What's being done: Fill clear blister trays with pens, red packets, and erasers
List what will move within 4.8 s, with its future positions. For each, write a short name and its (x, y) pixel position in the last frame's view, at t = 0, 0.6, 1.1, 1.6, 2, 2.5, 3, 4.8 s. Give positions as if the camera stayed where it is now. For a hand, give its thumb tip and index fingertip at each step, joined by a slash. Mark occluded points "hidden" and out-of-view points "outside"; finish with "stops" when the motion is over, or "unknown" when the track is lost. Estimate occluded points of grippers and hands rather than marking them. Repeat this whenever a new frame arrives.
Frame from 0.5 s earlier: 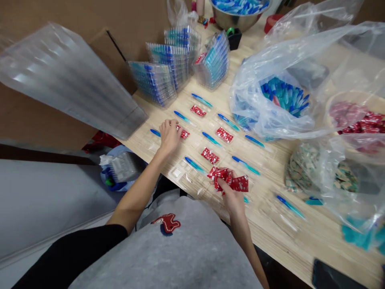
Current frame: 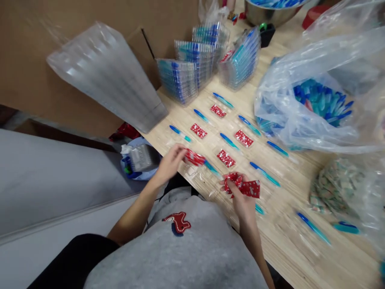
red patterned packet: (194, 157) (178, 146) stops
red patterned packet: hidden hidden (206, 184) (215, 193) stops
red patterned packet: hidden hidden hidden (227, 189) (273, 175) (279, 172) stops
red patterned packet: (244, 186) (240, 190) (235, 191) (246, 196) (311, 222) (310, 224) (272, 202) (259, 194)
left hand: (185, 151)/(186, 153) (183, 145)/(181, 142) (200, 180)/(202, 174) (218, 182)/(221, 182) (268, 170)/(272, 168) (274, 166)/(277, 162) (262, 184)/(259, 189) (228, 201)/(234, 202)
right hand: (228, 178)/(230, 177) (224, 183)/(228, 180) (224, 190)/(224, 181) (232, 190)/(229, 178) (293, 205)/(291, 199) (298, 217)/(296, 211) (278, 202)/(273, 204) outside

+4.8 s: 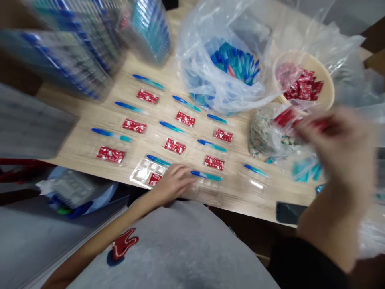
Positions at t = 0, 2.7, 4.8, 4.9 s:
red patterned packet: (285, 118) (208, 197) stops
red patterned packet: hidden (307, 188) (263, 188) (263, 188)
left hand: (189, 183)/(195, 180) (199, 194)/(205, 191) (269, 142)/(278, 140) (262, 139)/(259, 143)
right hand: (294, 120)/(295, 119) (298, 193)/(293, 193) (270, 129)/(268, 133) (276, 137)/(271, 139)

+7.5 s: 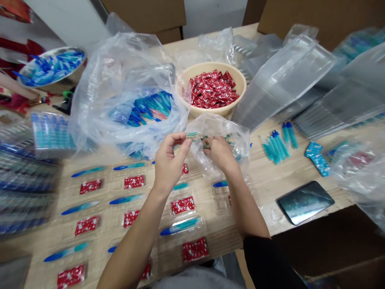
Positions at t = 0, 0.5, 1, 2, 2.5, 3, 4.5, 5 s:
stack of small green patterned erasers: (192, 136) (191, 140) (189, 140) (191, 143) (189, 143) (198, 144) (201, 147) (209, 152)
left hand: (191, 140)/(187, 137) (193, 144)/(188, 142) (190, 144)/(185, 143) (194, 147)/(188, 146) (192, 148)/(186, 146) (195, 147)/(193, 145) (197, 150)/(195, 144) (207, 159)/(206, 149)
right hand: (206, 148)/(204, 143) (211, 147)/(206, 148) (215, 140)/(206, 137) unknown

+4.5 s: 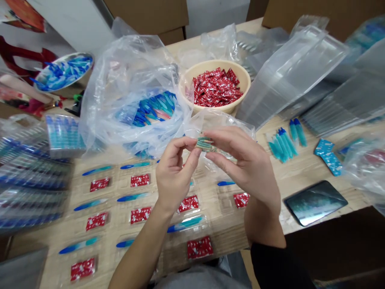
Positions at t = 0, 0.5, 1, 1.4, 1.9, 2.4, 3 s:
stack of small green patterned erasers: (205, 144) (210, 149) (216, 154) (220, 157) (223, 145) (215, 211) (216, 211)
left hand: (200, 148)/(198, 142) (210, 156)/(209, 146) unknown
right hand: (211, 150)/(199, 134) (217, 155)/(208, 142) (218, 163)/(221, 141) (225, 161)/(220, 135) (223, 143)/(219, 138) (229, 206)/(225, 207) (226, 203)/(222, 207)

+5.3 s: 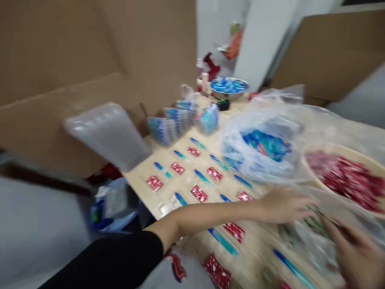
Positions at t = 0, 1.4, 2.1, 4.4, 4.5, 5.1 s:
stack of small green patterned erasers: hidden (346, 227) (341, 225) (347, 218) (346, 218) (343, 223)
left hand: (318, 215)/(313, 212) (326, 218)/(326, 218) (324, 221)/(330, 220) (342, 216)/(354, 219) (341, 218)/(355, 218) (342, 219)/(356, 214)

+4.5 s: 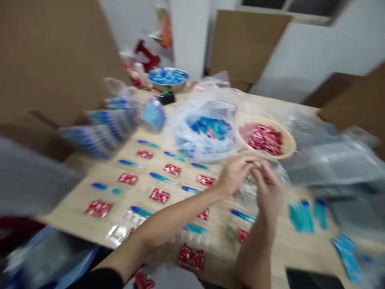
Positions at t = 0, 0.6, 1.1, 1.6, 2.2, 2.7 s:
stack of small green patterned erasers: (257, 165) (256, 169) (250, 173) (184, 183) (188, 188) (191, 179)
left hand: (254, 166)/(260, 162) (254, 166)/(261, 160) (190, 156)/(192, 151) (179, 187)/(182, 179) (185, 194)/(188, 187) (169, 183)/(174, 180)
right hand: (254, 171)/(258, 162) (252, 172)/(253, 160) (249, 173)/(252, 171) (185, 186)/(188, 180) (189, 192)/(190, 185) (191, 178)/(192, 179)

